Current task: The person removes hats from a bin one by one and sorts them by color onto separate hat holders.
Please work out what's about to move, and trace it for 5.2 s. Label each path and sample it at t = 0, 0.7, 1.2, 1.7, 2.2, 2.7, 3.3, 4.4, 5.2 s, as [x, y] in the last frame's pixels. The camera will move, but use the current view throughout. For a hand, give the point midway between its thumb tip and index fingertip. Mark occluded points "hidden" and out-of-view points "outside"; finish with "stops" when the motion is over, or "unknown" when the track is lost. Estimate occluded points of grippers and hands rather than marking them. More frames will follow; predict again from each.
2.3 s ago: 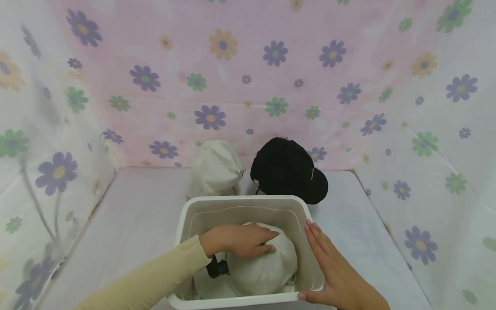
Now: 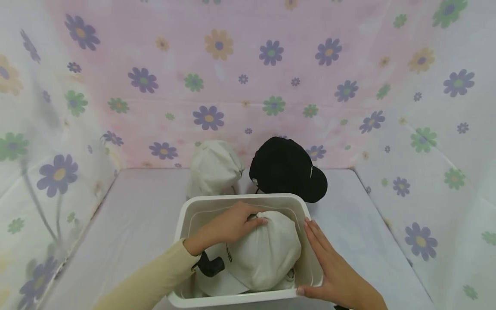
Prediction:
white baseball cap: [260, 251] [258, 216] [223, 152] [218, 164] [217, 170] [219, 169] [219, 170] [214, 170] [212, 170]
left hand: [264, 222] [248, 171] [212, 109] [212, 135] [216, 141] [222, 141] [222, 145] [166, 163] [176, 183]
right hand: [296, 256] [296, 256] [296, 256] [296, 256] [296, 255] [296, 255] [297, 256] [235, 153] [227, 156]

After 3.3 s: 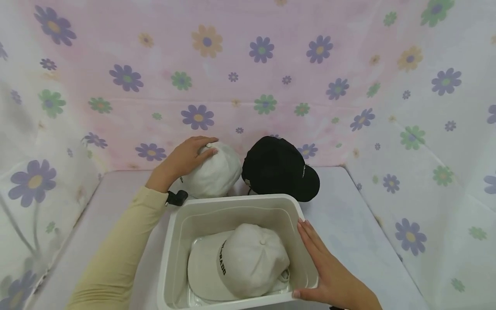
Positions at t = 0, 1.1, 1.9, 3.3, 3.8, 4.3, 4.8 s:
white baseball cap: [210, 171] [205, 172] [202, 172] [202, 160] [202, 171] [203, 171] [208, 171]
left hand: [212, 145] [154, 165] [165, 186] [161, 168] [167, 184] [164, 181] [168, 185]
right hand: [291, 258] [226, 154] [218, 157] [222, 151] [220, 165] [221, 167] [220, 172]

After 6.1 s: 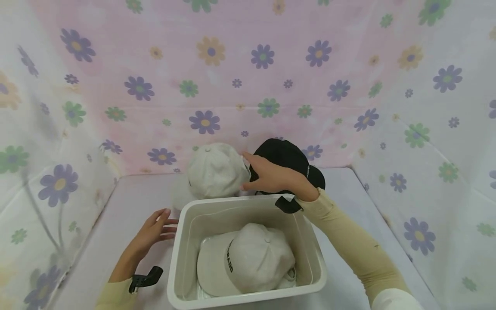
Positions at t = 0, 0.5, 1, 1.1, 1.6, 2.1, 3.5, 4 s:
left hand: [165, 210] [153, 194] [164, 182] [168, 182] [186, 180] [223, 181] [278, 249] [272, 248]
right hand: [236, 168] [268, 198] [292, 230] [294, 235] [295, 247] [294, 255] stops

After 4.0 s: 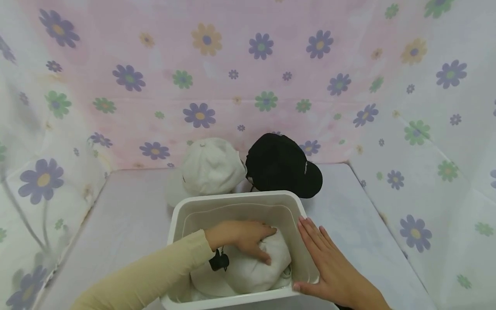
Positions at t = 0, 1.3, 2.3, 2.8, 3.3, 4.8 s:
white baseball cap: [250, 265] [254, 258] [255, 252] [252, 236] [235, 184] [214, 160]
left hand: [269, 246] [273, 238] [268, 232] [259, 204] [237, 156] [214, 133]

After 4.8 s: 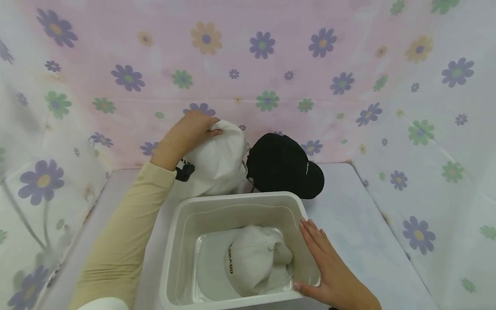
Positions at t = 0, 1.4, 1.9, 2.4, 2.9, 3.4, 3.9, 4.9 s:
white baseball cap: [214, 162] [213, 171] [211, 170] [207, 170] [207, 170] [207, 170] [205, 168] [203, 166]
left hand: [214, 133] [219, 148] [209, 147] [175, 145] [145, 170] [153, 184] [168, 189] [163, 175]
right hand: [291, 255] [292, 256] [292, 255] [291, 254] [265, 220] [224, 157] [220, 151] [221, 145]

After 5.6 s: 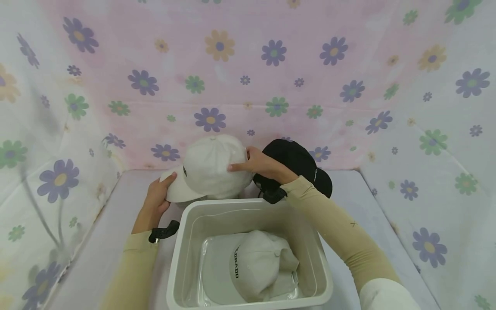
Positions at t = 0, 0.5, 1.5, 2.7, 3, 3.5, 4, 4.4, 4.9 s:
white baseball cap: [212, 169] [214, 171] [212, 173] [213, 174] [213, 174] [216, 178] stops
left hand: [171, 172] [178, 179] [178, 189] [175, 199] [173, 208] [157, 211] [145, 170] [177, 155] [222, 164]
right hand: [227, 161] [229, 166] [231, 168] [231, 167] [234, 170] [249, 188] [291, 226] [292, 244] [296, 262]

